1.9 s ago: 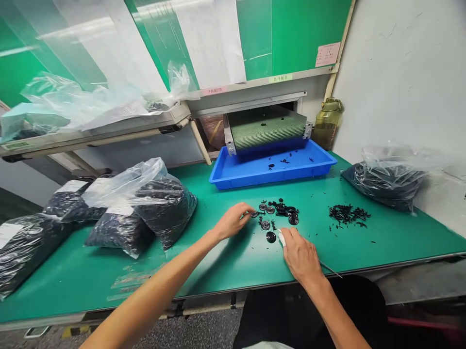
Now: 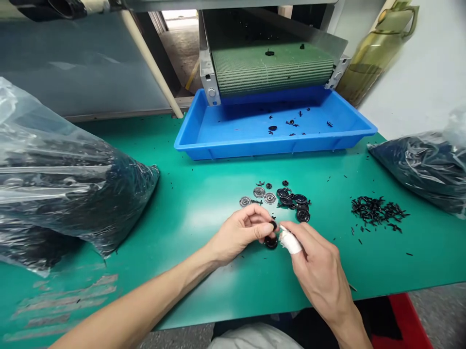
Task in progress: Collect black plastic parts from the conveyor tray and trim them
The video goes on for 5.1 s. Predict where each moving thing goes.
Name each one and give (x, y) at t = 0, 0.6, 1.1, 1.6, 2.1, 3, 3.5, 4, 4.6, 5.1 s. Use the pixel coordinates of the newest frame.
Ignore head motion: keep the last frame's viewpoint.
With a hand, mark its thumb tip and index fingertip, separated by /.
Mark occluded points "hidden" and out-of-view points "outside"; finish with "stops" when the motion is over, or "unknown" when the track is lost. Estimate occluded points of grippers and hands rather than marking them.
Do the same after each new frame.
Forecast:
thin metal trimming knife: (315, 255) (321, 257) (310, 270) (339, 251) (313, 245) (322, 257) (324, 251) (310, 266) (302, 251) (340, 229)
bunch of small black plastic parts: (272, 226) (273, 225) (273, 223) (264, 221) (275, 224) (271, 220) (273, 222) (273, 225) (270, 219) (266, 213)
left hand: (275, 227)/(273, 220) (274, 227)/(270, 220) (276, 224)/(270, 221) (267, 214)/(267, 214) (272, 216)/(275, 220) (271, 217)/(270, 215) (272, 220)/(272, 217) (276, 221)/(274, 219) (274, 217)/(269, 215) (268, 212)/(268, 212)
right hand: (291, 237)/(278, 226) (293, 240)/(277, 230) (287, 239)/(273, 231) (306, 223)/(300, 219) (291, 229)/(274, 222) (298, 243)/(279, 231) (295, 237)/(277, 225) (286, 236)/(272, 224) (278, 229)/(269, 232) (321, 209)/(310, 201)

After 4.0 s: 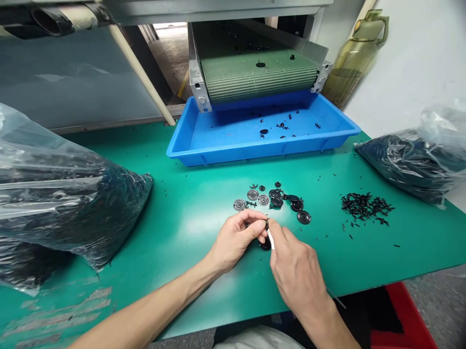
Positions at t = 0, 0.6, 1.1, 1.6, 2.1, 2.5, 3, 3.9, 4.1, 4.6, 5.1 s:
thin metal trimming knife: (303, 264) (295, 249) (331, 226) (313, 207) (302, 234) (301, 239) (314, 243) (305, 245) (314, 207) (306, 227) (308, 249)
bunch of small black plastic parts: (266, 226) (263, 220) (259, 215) (257, 217) (264, 217) (264, 223) (264, 224) (261, 217) stops
left hand: (268, 221)/(267, 220) (266, 218)/(262, 216) (260, 213)/(261, 214) (255, 209)/(261, 210) (262, 216)/(268, 219) (262, 217)/(266, 218) (263, 216)/(264, 221) (262, 214)/(262, 215) (260, 213)/(266, 212) (258, 212)/(263, 212) (258, 214)/(263, 218)
right hand: (279, 236)/(266, 225) (272, 229)/(264, 233) (312, 207)/(302, 200) (300, 199)/(286, 198) (276, 220)/(266, 220) (281, 227)/(271, 227) (289, 235)/(273, 232) (289, 224)/(276, 219) (295, 193)/(281, 186) (281, 209)/(271, 207) (283, 229)/(268, 225)

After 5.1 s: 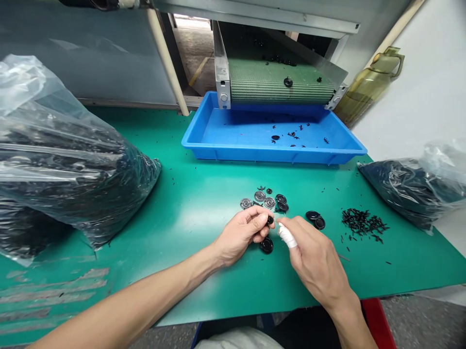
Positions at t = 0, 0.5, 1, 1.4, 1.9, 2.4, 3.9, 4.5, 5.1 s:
thin metal trimming knife: (313, 254) (312, 250) (308, 234) (308, 208) (310, 250) (309, 249) (349, 256) (351, 249) (363, 261)
bunch of small black plastic parts: (269, 220) (270, 223) (265, 215) (256, 218) (265, 216) (266, 216) (258, 217) (227, 200) (237, 208)
left hand: (270, 214)/(272, 220) (272, 217)/(270, 225) (264, 209)/(269, 211) (258, 201)/(262, 211) (267, 210)/(266, 214) (269, 213)/(266, 216) (263, 204)/(266, 206) (227, 185)/(242, 192) (227, 192)/(243, 184)
right hand: (290, 233)/(275, 227) (286, 234)/(275, 237) (290, 214)/(281, 211) (282, 197)/(274, 198) (289, 230)/(275, 216) (282, 230)/(273, 232) (329, 232)/(320, 230) (332, 224)/(325, 212) (338, 240)/(325, 226)

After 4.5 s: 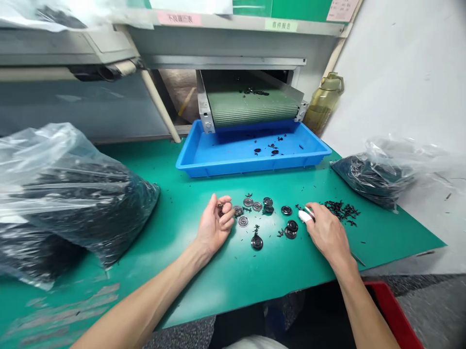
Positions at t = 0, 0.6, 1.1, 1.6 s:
thin metal trimming knife: (332, 236) (336, 240) (329, 237) (322, 235)
bunch of small black plastic parts: (220, 207) (229, 214) (219, 224) (143, 238)
left hand: (219, 196)/(231, 199) (218, 200)/(232, 193) (223, 213)/(221, 202) (131, 215)/(148, 211)
right hand: (313, 217)/(308, 208) (319, 230)/(307, 219) unknown

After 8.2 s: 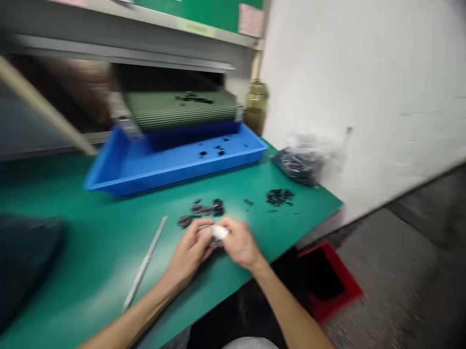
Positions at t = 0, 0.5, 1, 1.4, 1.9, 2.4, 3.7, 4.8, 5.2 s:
handful of black plastic discs: (215, 241) (164, 246) (194, 258) (202, 255) (170, 248) hidden (182, 247) (171, 244) (175, 250)
left hand: (206, 233)/(209, 231) (165, 224)/(174, 230) (197, 240)/(199, 251) (201, 242)/(200, 256) (175, 224)/(180, 236) (198, 236)/(203, 236) (182, 222)/(191, 233) (176, 225)/(184, 226) (179, 223)/(187, 226)
right hand: (207, 236)/(200, 237) (217, 252)/(205, 248) (208, 247)/(201, 242) (210, 243)/(208, 247) (240, 236)/(229, 233) (217, 231)/(226, 232) (207, 227)/(198, 236) (215, 210)/(205, 207) (221, 206)/(214, 206)

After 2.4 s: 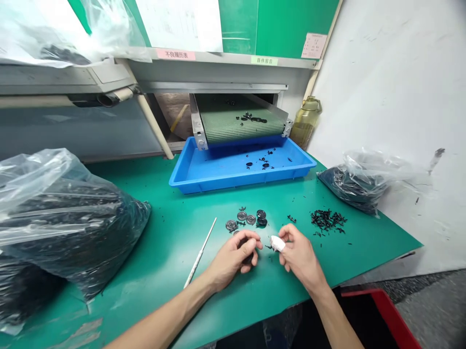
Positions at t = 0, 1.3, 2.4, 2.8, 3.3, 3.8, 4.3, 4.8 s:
handful of black plastic discs: hidden (242, 246) (233, 240) (236, 246) (244, 254) (228, 238) (243, 246) (246, 246)
left hand: (258, 240)/(259, 241) (244, 222)/(248, 235) (238, 224)/(243, 226) (241, 223)/(246, 227) (250, 228)/(250, 241) (235, 225)/(237, 224) (247, 225)/(250, 229) (248, 225)/(252, 241)
right hand: (271, 239)/(279, 242) (263, 233)/(254, 239) (267, 217)/(257, 213) (273, 215)/(265, 213) (249, 239)/(251, 241) (261, 218)/(251, 213) (255, 222)/(251, 216) (254, 232)/(246, 233)

